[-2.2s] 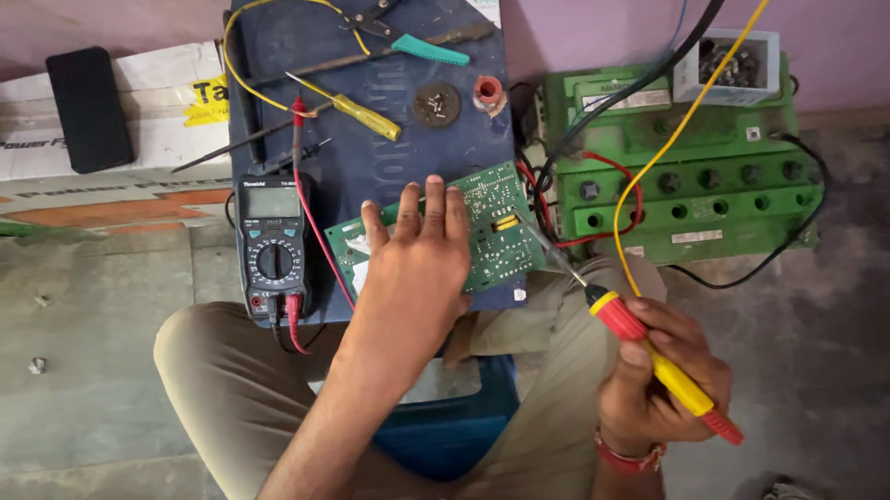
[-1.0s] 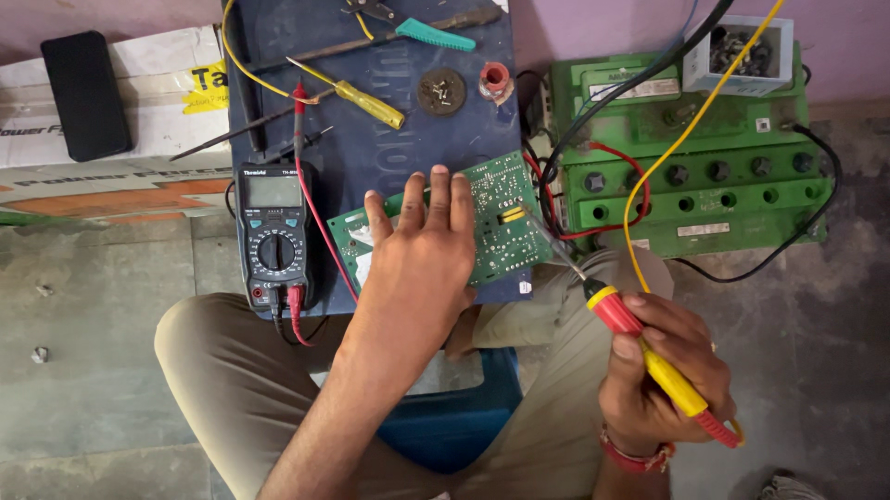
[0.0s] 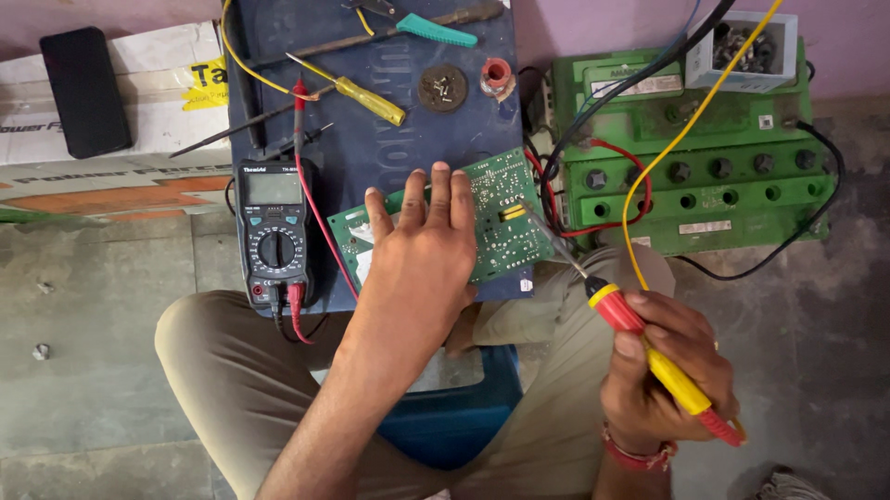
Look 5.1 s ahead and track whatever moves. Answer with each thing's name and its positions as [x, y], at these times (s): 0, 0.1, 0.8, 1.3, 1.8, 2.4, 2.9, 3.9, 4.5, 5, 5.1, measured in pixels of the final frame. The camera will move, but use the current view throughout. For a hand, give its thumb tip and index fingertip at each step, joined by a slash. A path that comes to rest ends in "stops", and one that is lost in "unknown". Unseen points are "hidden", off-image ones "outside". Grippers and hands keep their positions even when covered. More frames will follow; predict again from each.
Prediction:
right hand: [629, 328]/[663, 330] [630, 328]/[664, 330] [629, 330]/[663, 332] [631, 329]/[664, 331] [627, 342]/[664, 337] [618, 338]/[656, 336] [614, 339]/[655, 335] [634, 329]/[670, 330] [638, 344]/[678, 340] [621, 337]/[659, 335] [622, 337]/[660, 336]

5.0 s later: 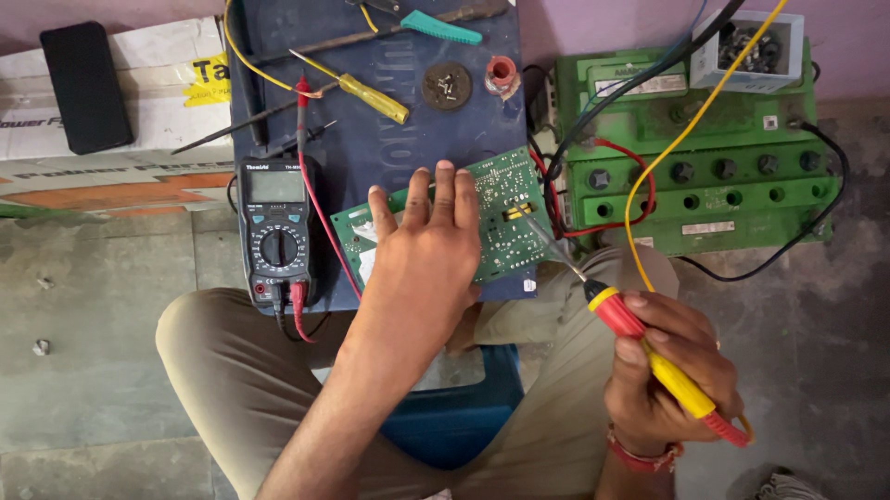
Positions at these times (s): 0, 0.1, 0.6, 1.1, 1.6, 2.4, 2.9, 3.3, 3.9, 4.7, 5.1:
red and yellow soldering iron: [622, 318] [622, 319] [619, 317] [618, 312] [612, 307] [609, 309] [607, 310] [683, 315] [635, 313] [643, 320] [652, 334]
right hand: [626, 336]/[665, 335] [627, 336]/[666, 335] [622, 338]/[662, 336] [624, 325]/[659, 328] [619, 315]/[652, 324] [611, 318]/[645, 324] [615, 326]/[646, 332] [720, 340]/[738, 335] [649, 324]/[683, 329] [665, 335]/[696, 335] [686, 352]/[708, 349]

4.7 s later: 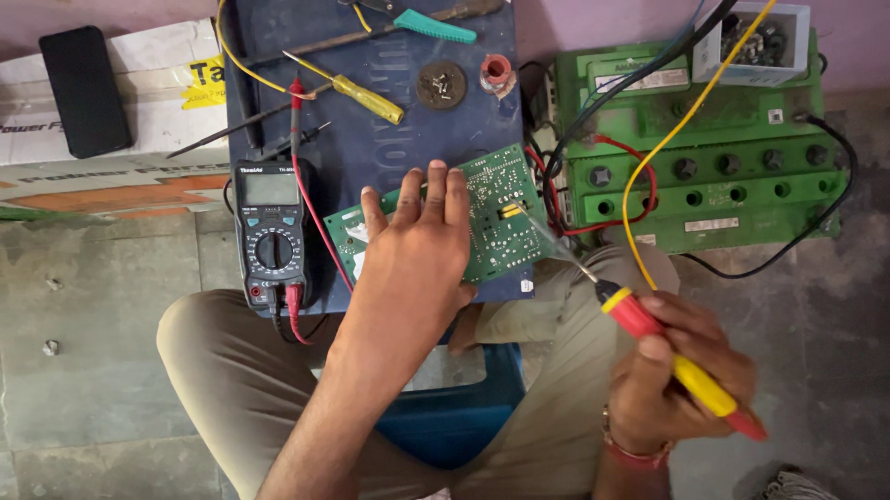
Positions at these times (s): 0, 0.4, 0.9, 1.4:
red and yellow soldering iron: [637, 319] [646, 333] [637, 344] [619, 353]
right hand: [658, 335]/[690, 334] [679, 351]/[702, 349] [663, 358]/[694, 355] [634, 373]/[667, 371]

